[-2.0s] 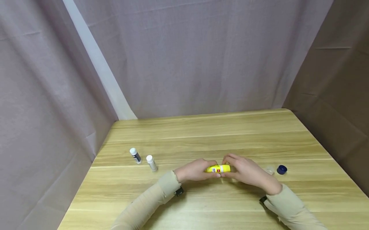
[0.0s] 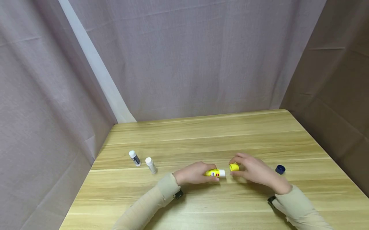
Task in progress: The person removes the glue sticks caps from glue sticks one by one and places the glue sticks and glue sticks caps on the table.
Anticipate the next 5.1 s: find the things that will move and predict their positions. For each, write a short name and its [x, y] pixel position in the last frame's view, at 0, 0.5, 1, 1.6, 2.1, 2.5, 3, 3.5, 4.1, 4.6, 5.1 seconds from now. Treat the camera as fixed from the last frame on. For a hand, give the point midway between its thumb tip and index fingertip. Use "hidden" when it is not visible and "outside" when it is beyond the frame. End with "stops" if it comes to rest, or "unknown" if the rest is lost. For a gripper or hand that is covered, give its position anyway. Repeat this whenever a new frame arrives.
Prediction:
yellow glue stick: [215, 173] [214, 173] [213, 174] [213, 175] [214, 174] [214, 171] [209, 163] [200, 157] [199, 160] [199, 161] hidden
yellow glue stick cap: [234, 167] [242, 161] [251, 157] stops
left hand: [223, 178] [222, 178] [221, 178] [221, 179] [222, 177] [223, 173] [218, 166] [210, 157] [208, 159] [209, 161] unknown
right hand: [236, 169] [245, 163] [254, 158] [256, 160] [255, 159] [256, 158] [256, 159] [257, 159] [256, 158] [254, 157] unknown

